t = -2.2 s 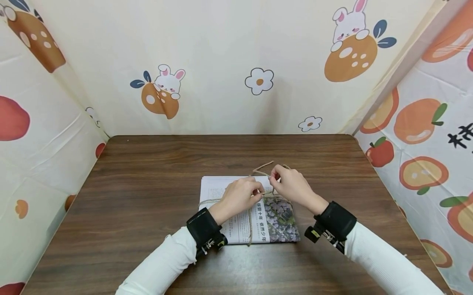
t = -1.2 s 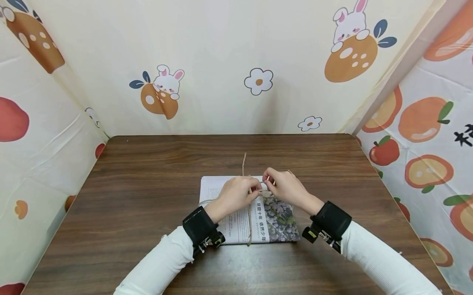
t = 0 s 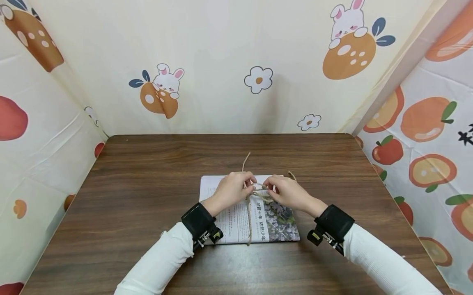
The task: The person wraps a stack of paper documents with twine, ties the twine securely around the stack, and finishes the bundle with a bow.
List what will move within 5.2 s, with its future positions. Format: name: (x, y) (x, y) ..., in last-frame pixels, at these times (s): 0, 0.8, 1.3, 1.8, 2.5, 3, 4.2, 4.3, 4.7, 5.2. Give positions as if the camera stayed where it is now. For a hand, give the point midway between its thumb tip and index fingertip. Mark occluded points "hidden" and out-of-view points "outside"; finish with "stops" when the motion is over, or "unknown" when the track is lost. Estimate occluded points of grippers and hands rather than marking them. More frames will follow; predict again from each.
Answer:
left hand: (254, 185) (259, 189) (259, 189) (256, 188) (251, 185) (240, 183) (200, 198) (198, 200) (192, 207) (189, 216)
right hand: (266, 190) (265, 188) (265, 189) (263, 189) (267, 188) (270, 184) (278, 179) (279, 178) (287, 175) (295, 172)

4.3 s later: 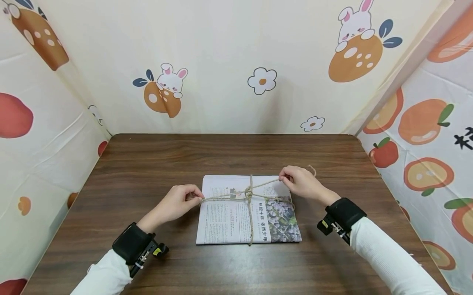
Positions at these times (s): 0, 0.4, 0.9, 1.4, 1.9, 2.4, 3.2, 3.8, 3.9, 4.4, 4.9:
left hand: (201, 201) (195, 207) (191, 217) (187, 220) (187, 221) (191, 210) (237, 204) (234, 195) (232, 193) (231, 186) (243, 182)
right hand: (282, 180) (290, 177) (297, 174) (301, 173) (302, 174) (297, 178) (267, 190) (269, 188) (269, 186) (270, 179) (261, 173)

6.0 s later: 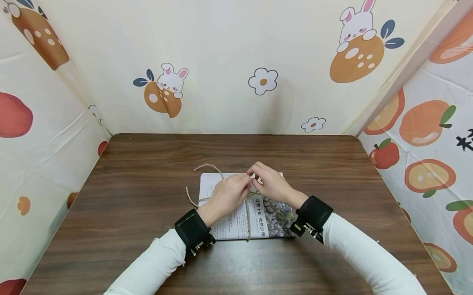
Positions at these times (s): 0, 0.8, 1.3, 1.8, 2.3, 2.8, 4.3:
left hand: (248, 188) (247, 187) (242, 181) (237, 187) (222, 183) (213, 189) (241, 189)
right hand: (250, 179) (249, 190) stops

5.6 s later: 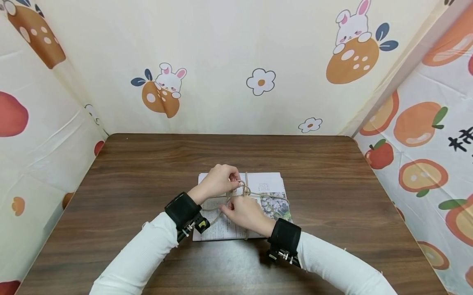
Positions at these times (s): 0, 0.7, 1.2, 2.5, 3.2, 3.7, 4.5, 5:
left hand: (239, 185) (239, 185) (236, 186) (230, 193) (231, 197) (232, 204) (232, 194) (239, 191)
right hand: (228, 213) (232, 209) (237, 210) (255, 202) (258, 200) (262, 197) (258, 199) (257, 198)

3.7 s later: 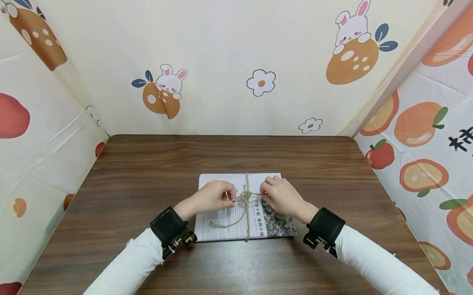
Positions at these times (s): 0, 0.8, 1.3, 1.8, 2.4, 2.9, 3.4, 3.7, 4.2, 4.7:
left hand: (233, 204) (233, 195) (239, 192) (244, 195) (247, 195) (247, 200) (246, 197) (245, 195) (241, 193) (231, 193)
right hand: (263, 197) (259, 199) (257, 199) (253, 197) (254, 198) (250, 199) (257, 194) (257, 204) (260, 193) (266, 187)

